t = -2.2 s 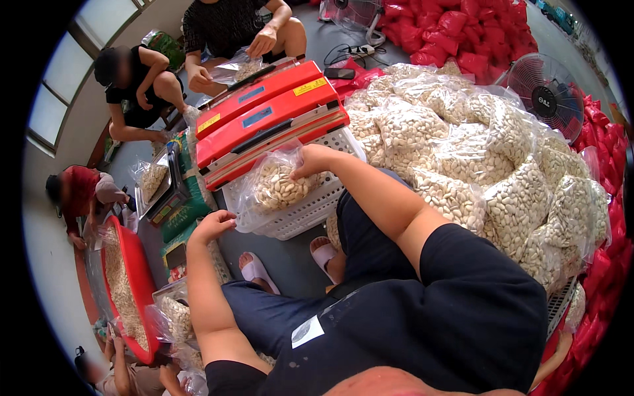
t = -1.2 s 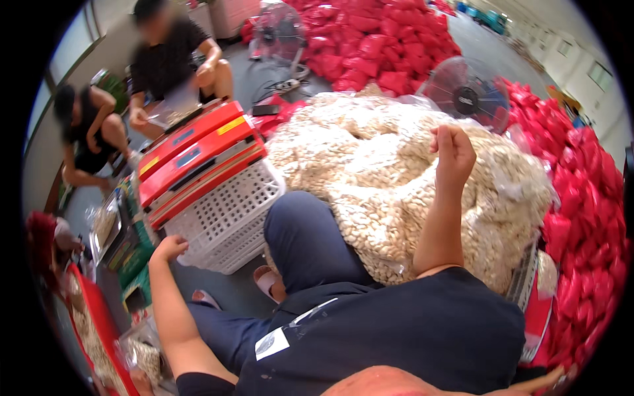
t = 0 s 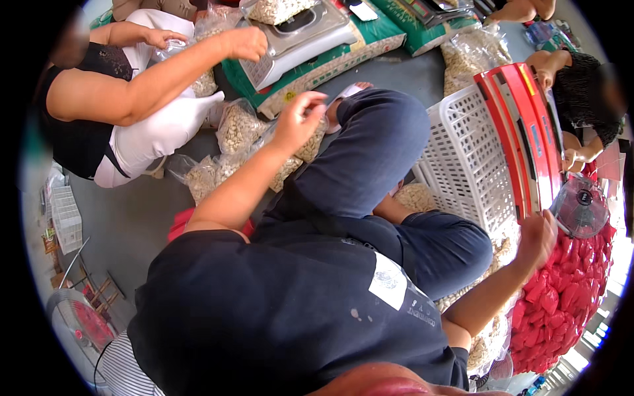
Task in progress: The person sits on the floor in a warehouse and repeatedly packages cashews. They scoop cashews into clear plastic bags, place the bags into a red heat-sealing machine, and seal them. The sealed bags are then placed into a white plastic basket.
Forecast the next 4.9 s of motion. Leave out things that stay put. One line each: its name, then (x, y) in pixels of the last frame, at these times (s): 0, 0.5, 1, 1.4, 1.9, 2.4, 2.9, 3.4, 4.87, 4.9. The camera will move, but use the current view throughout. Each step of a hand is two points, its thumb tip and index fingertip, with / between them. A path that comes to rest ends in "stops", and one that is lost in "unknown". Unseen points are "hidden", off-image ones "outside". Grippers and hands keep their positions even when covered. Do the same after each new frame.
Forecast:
clear bag of pale nuts: (305, 139) (302, 135) (310, 113) (466, 65) (517, 161) (508, 164) (510, 165) (515, 168) stops
left hand: (323, 109)/(324, 100) (295, 136)/(291, 111) (307, 90)/(305, 95) outside/(460, 11) (534, 115)/(532, 125) (516, 133)/(516, 136) (500, 122)/(508, 118) (513, 94)/(518, 98) (501, 79)/(504, 84) (501, 79)/(504, 84)
right hand: (512, 212)/(518, 198) (422, 256)/(407, 236) (480, 171)/(477, 163) (493, 169)/(510, 154) (498, 180)/(525, 165) (514, 163)/(521, 153) (518, 186)/(521, 185) (532, 199)/(539, 194) (538, 190)/(543, 193) (538, 189)/(543, 193)

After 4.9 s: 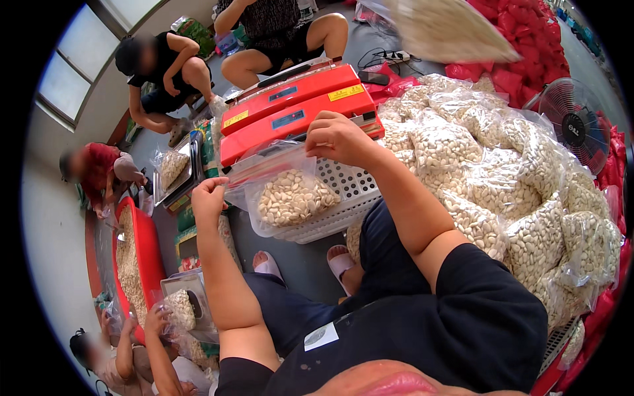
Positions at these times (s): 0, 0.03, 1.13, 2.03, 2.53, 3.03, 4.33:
clear bag of pale nuts: (291, 193) (291, 194) (291, 194) (301, 185) (299, 186) (298, 186) (311, 191)
left hand: (218, 189)/(224, 180) (218, 189)/(224, 180) (216, 193)/(224, 189) (221, 178)/(228, 178) (245, 180)/(248, 175) (258, 174)/(261, 172) (260, 171)/(263, 183)
right hand: (313, 155)/(315, 148) (309, 159)/(312, 152) (307, 155)/(318, 150) (324, 144)/(325, 135) (330, 148)/(335, 141) (334, 144)/(332, 148) (352, 138)/(354, 151)

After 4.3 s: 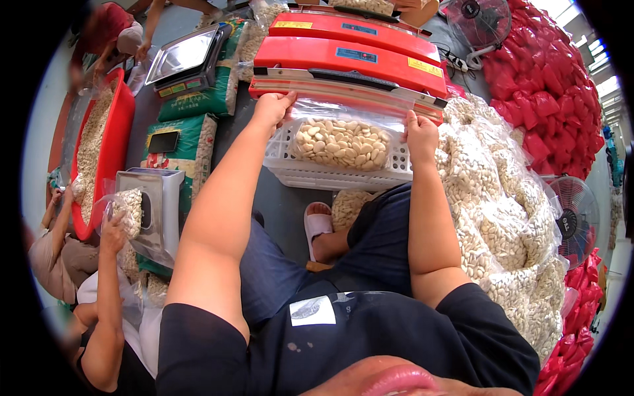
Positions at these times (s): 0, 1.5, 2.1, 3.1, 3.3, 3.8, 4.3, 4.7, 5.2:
clear bag of pale nuts: (342, 140) (343, 135) (344, 136) (339, 131) (341, 133) (346, 134) (339, 146) (346, 197) (574, 339)
left hand: (296, 90)/(292, 105) (292, 85)/(298, 94) (300, 93)/(305, 99) (304, 91)/(308, 96) (306, 91)/(309, 95) (302, 93)/(305, 96) (285, 111)/(284, 118) (252, 75)/(259, 79) (307, 79)/(310, 81)
right hand: (410, 112)/(404, 125) (412, 113)/(406, 120) (415, 106)/(421, 116) (360, 94)/(367, 84) (362, 98)/(369, 83) (412, 112)/(406, 125) (407, 136)/(399, 141) (415, 196)/(412, 224) (570, 360)/(570, 350)

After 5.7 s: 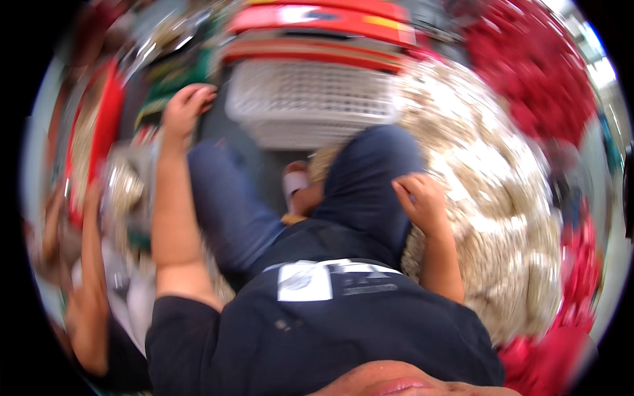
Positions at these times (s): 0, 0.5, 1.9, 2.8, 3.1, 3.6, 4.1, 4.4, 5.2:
clear bag of pale nuts: hidden (194, 273) (165, 204) (289, 62) (280, 67) (271, 67) (275, 65) (284, 67) (284, 77)
left hand: (204, 92)/(211, 90) (217, 252)/(205, 255) (148, 202)/(149, 206) (258, 64)/(258, 72) (258, 57)/(247, 66) (241, 49)/(241, 48) (227, 40)/(238, 39) (240, 46)/(245, 50) (240, 45)/(247, 53)
right hand: (403, 183)/(408, 184) (375, 167)/(394, 172) (335, 127)/(341, 124) (331, 64)/(329, 61) (329, 63)/(326, 55) (351, 51)/(355, 51) (359, 42)/(362, 43) (354, 45)/(355, 44) (373, 44)/(360, 49)

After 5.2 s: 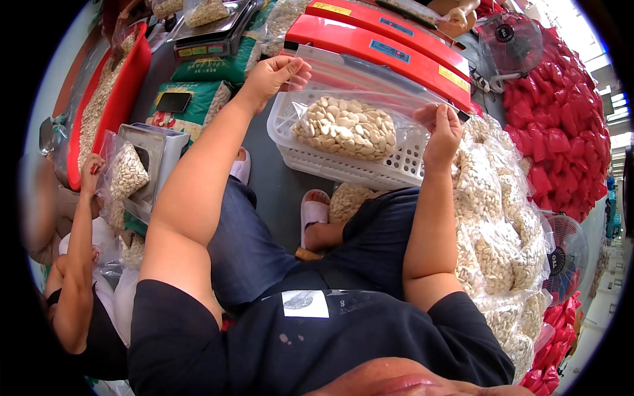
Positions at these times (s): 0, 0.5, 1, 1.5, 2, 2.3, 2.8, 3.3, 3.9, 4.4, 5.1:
clear bag of pale nuts: (349, 123) (360, 124) (359, 129) (360, 125) (358, 124) (361, 123) (358, 124) (357, 123) (362, 124) (356, 135) (488, 236)
left hand: (301, 60)/(305, 70) (295, 55)/(302, 70) (319, 72)/(320, 84) (321, 70)/(322, 82) (324, 73)/(323, 80) (326, 75)/(327, 80) (326, 74)/(329, 80) (314, 70)/(319, 81) (323, 73)/(324, 78) (318, 99)/(314, 101) (284, 67)/(292, 73)
right hand: (444, 106)/(429, 107) (451, 110)/(441, 111) (429, 111)/(423, 121) (428, 118)/(422, 124) (430, 116)/(425, 119) (451, 108)/(450, 116) (391, 95)/(398, 85) (388, 99)/(398, 87) (422, 118)/(423, 137) (416, 146)/(417, 156) (552, 239)/(523, 251)

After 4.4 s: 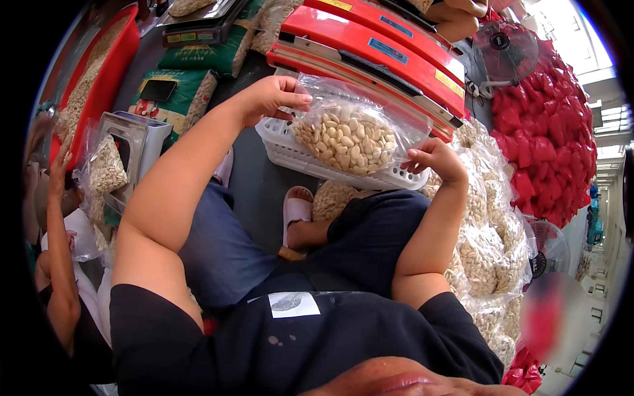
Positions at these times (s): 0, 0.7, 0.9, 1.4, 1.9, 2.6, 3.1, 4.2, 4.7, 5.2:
clear bag of pale nuts: (349, 134) (482, 245) (539, 341) hidden hidden hidden hidden hidden hidden hidden
clear bag of pale nuts: hidden hidden hidden hidden hidden (169, 260) (131, 154) (338, 117) (339, 117) (330, 124)
left hand: (312, 95)/(307, 96) (278, 58)/(285, 65) (317, 77)/(317, 85) (298, 87)/(297, 95) (166, 235)/(155, 231) (178, 246)/(181, 248) (84, 147)/(87, 168) (289, 76)/(297, 64) (282, 66)/(293, 64) (285, 39)/(277, 48)
right hand: (408, 149)/(409, 159) (542, 249)/(514, 260) (536, 382)/(536, 367) (503, 273)/(497, 267) (441, 193)/(434, 192) (407, 184)/(409, 187) (392, 172)/(395, 164) (400, 118)/(404, 114) (424, 111)/(420, 96) (426, 105)/(434, 115)

